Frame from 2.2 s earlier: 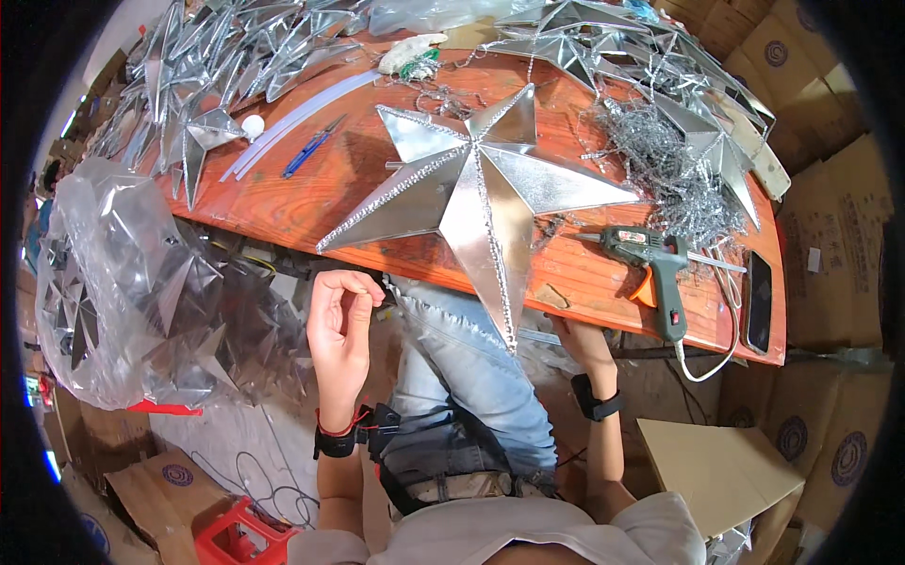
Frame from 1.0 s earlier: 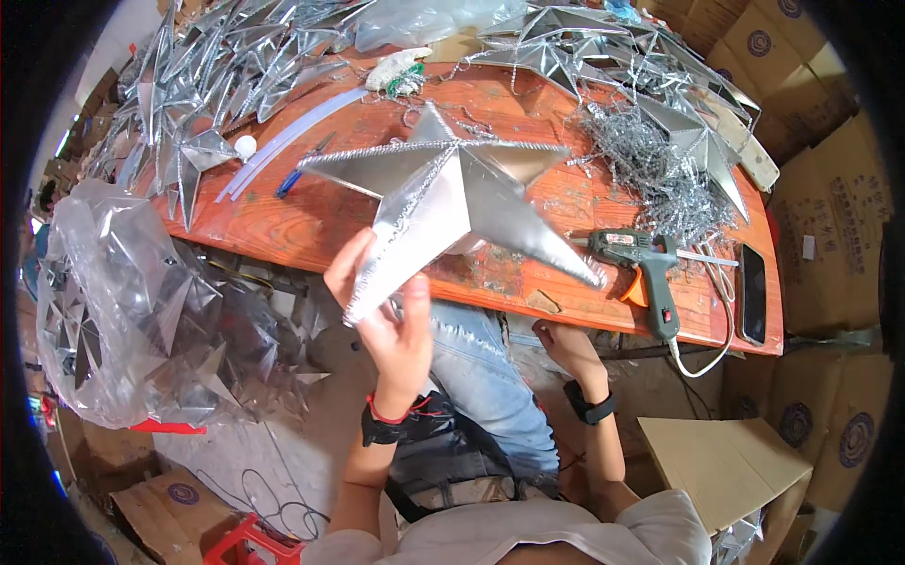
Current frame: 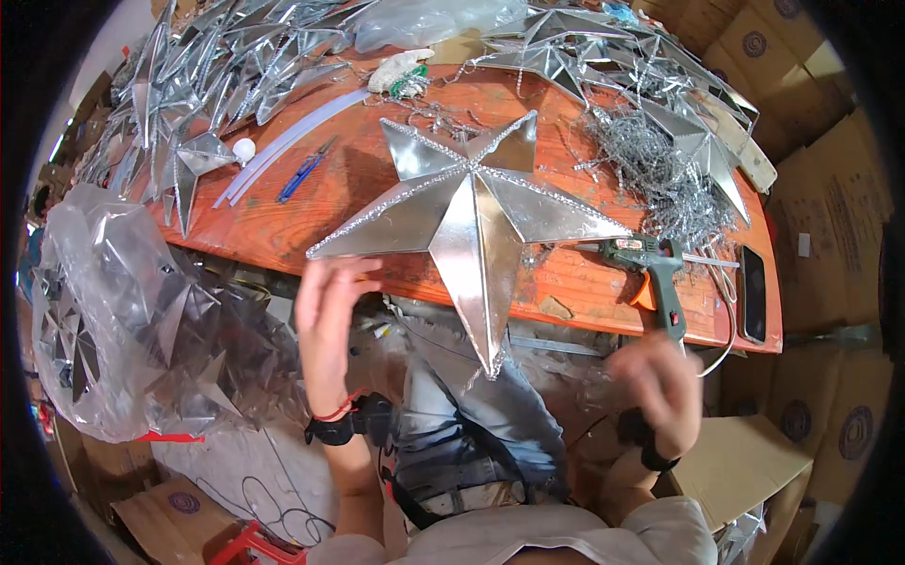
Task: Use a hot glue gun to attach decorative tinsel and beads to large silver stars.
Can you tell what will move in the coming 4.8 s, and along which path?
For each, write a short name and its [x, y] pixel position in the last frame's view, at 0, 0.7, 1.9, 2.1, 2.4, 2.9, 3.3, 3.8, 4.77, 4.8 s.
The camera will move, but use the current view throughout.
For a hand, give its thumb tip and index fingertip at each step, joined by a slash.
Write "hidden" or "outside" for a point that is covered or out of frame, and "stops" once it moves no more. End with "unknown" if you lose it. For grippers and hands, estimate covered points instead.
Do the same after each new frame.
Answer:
green hot glue gun: [652, 268] [654, 270] [620, 243] [615, 242] [614, 237] [615, 235] [617, 243] [620, 256] [634, 300] [635, 301]
left hand: [340, 274]/[341, 238] [270, 186]/[284, 184] [282, 188]/[292, 186] stops
right hand: [634, 366]/[626, 359] [650, 300]/[677, 285] [582, 289]/[602, 262] [577, 283]/[596, 260] [575, 276]/[599, 253] [577, 275]/[605, 250] [578, 282]/[605, 255] [585, 295]/[609, 270] [601, 339]/[626, 311] [602, 341]/[628, 313]

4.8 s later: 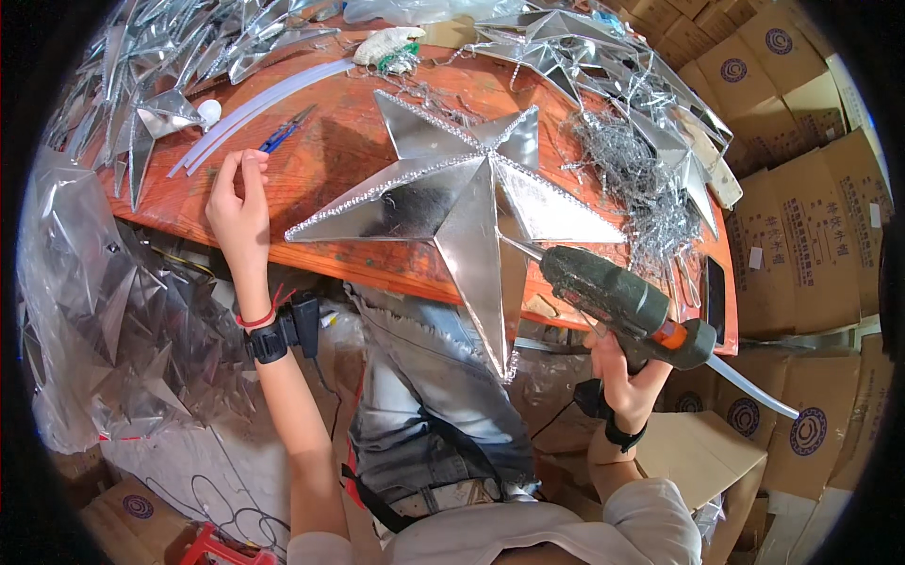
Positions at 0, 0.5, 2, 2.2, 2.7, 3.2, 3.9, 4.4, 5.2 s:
green hot glue gun: [619, 302] [620, 331] [627, 271] [622, 258] [614, 256] [617, 275] [625, 312] [625, 334] [630, 365]
right hand: [587, 340]/[613, 314] [590, 362]/[615, 337] [599, 313]/[620, 283] [594, 298]/[614, 267] [588, 296]/[607, 268] [587, 318]/[616, 285] [597, 353]/[623, 322] [601, 372]/[623, 341] [611, 393]/[631, 358]

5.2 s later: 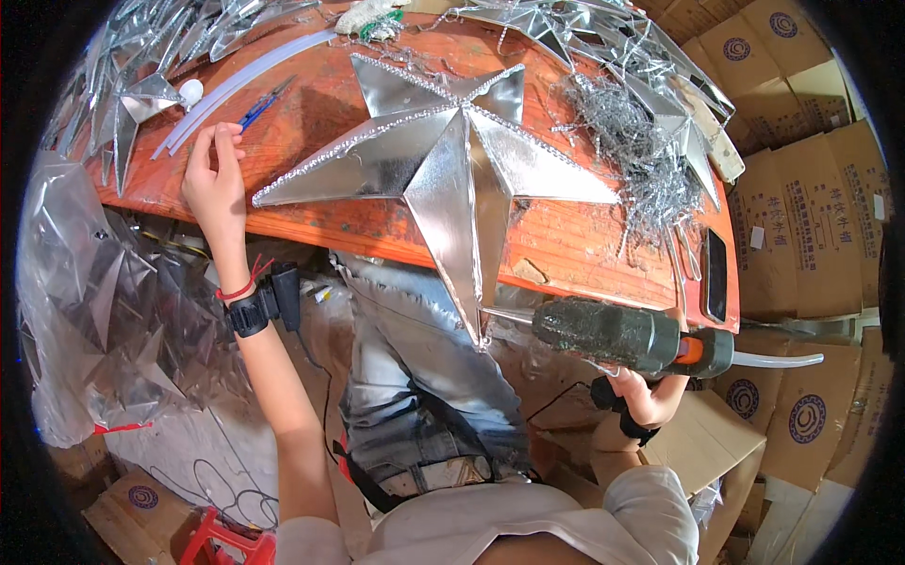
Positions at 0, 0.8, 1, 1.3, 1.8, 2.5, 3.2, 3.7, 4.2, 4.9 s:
green hot glue gun: [626, 338] [635, 356] [628, 346] [625, 330] [612, 319] [610, 335] [614, 353] [611, 350] [609, 364] [665, 276]
silver tinsel strand: hidden hidden hidden hidden [465, 338] [479, 392] [455, 355] stops
left hand: [222, 128]/[234, 131] [221, 128]/[233, 130] [221, 128]/[233, 130] [166, 232]/[186, 221] [497, 374]/[490, 318] [512, 447]/[517, 443] [457, 385]/[451, 353] [460, 384]/[456, 361] [460, 379]/[457, 360] [459, 384]/[462, 370]
right hand: [605, 367]/[627, 330] [618, 387]/[637, 337] [609, 381]/[635, 328] [599, 365]/[635, 316] [591, 363]/[617, 330] [592, 374]/[616, 336] [600, 385]/[624, 339] [597, 379]/[619, 341] [599, 392]/[615, 351] [643, 311]/[661, 286]

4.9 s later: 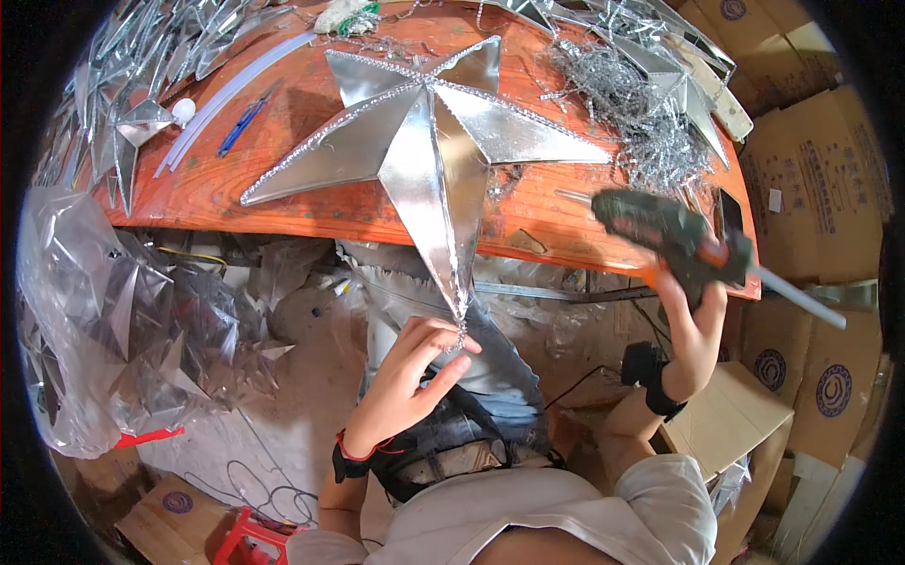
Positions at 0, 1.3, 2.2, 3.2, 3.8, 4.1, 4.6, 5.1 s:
green hot glue gun: [667, 237] [633, 193] stops
silver tinsel strand: [458, 340] [456, 341] [560, 361] [471, 166] [449, 185] [451, 186] stops
left hand: [463, 364]/[466, 350] [450, 373]/[468, 365] [464, 427]/[497, 410] [269, 200]/[284, 169] [369, 167]/[395, 122] [376, 159]/[403, 116] [386, 151]/[416, 109] [390, 140]/[416, 100]
right hand: [648, 276]/[665, 248] [492, 395]/[481, 370] [690, 400]/[718, 390] [459, 65]/[463, 58] [437, 92]/[444, 78] [436, 92]/[443, 78] [439, 89]/[444, 75] [451, 85]/[451, 69]

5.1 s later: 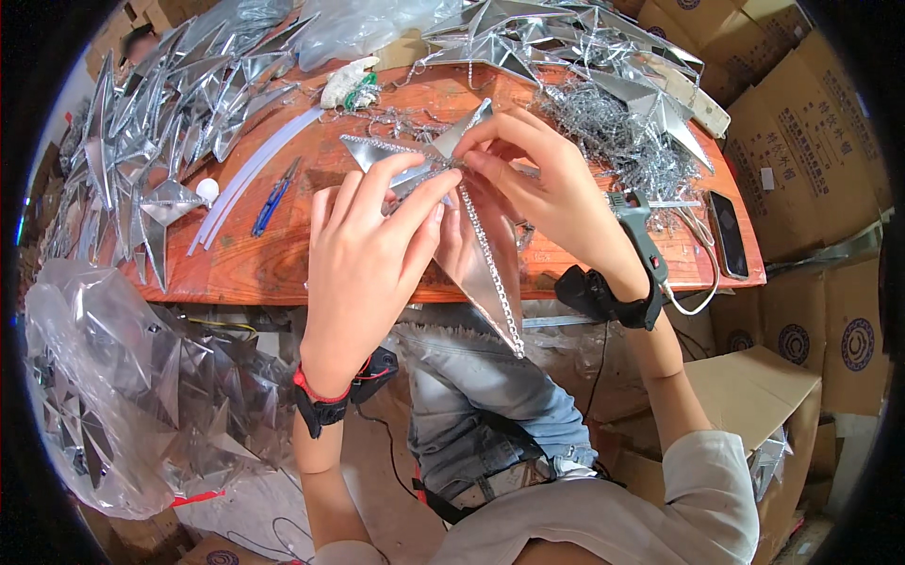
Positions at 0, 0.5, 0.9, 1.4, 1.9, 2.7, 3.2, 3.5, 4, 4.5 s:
large silver star: [452, 184] [452, 184] [452, 184] [452, 184] [452, 184] [338, 150] [190, 148] [188, 140] [186, 153] [192, 158]
silver tinsel strand: [488, 254] [486, 256] [483, 255] [487, 253] [487, 253] [386, 222] hidden hidden hidden hidden
left hand: [431, 215]/[447, 179] [432, 215]/[448, 177] [431, 213]/[447, 175] [352, 204]/[331, 199] [388, 273]/[355, 165] [317, 241]/[281, 132] [203, 223]/[165, 169] [173, 220]/[159, 156] [154, 225]/[153, 159] [148, 216]/[160, 142]
right hand: [474, 162]/[471, 147] [476, 165]/[470, 152] [480, 166]/[472, 152] [534, 202]/[549, 184] [536, 298]/[543, 291] [542, 295]/[554, 287] [538, 295]/[554, 286] [537, 293]/[553, 284] [534, 292]/[549, 284] [537, 286]/[549, 277]

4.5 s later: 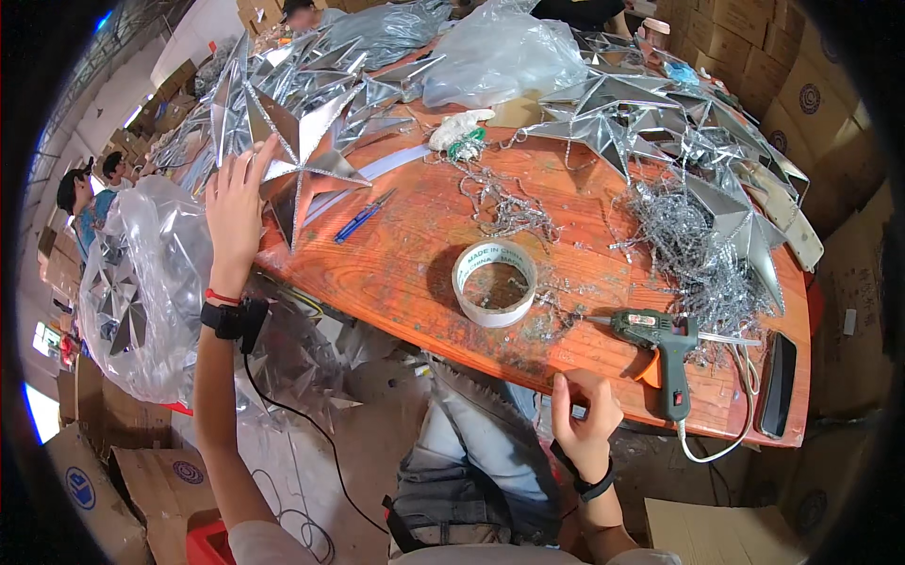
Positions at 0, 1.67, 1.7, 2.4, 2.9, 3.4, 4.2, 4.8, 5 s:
large silver star: [744, 223] [744, 223] [744, 223] [740, 214] [817, 163] [831, 99] hidden [749, 17] [690, 27]
left hand: [251, 190]/[273, 137] [398, 257]/[393, 240] [398, 258]/[393, 241] [404, 256]/[401, 242] unknown
right hand: [553, 380]/[566, 376] [767, 251]/[768, 244] [751, 221]/[751, 217] [739, 220]/[757, 237] [804, 169]/[859, 162] unknown

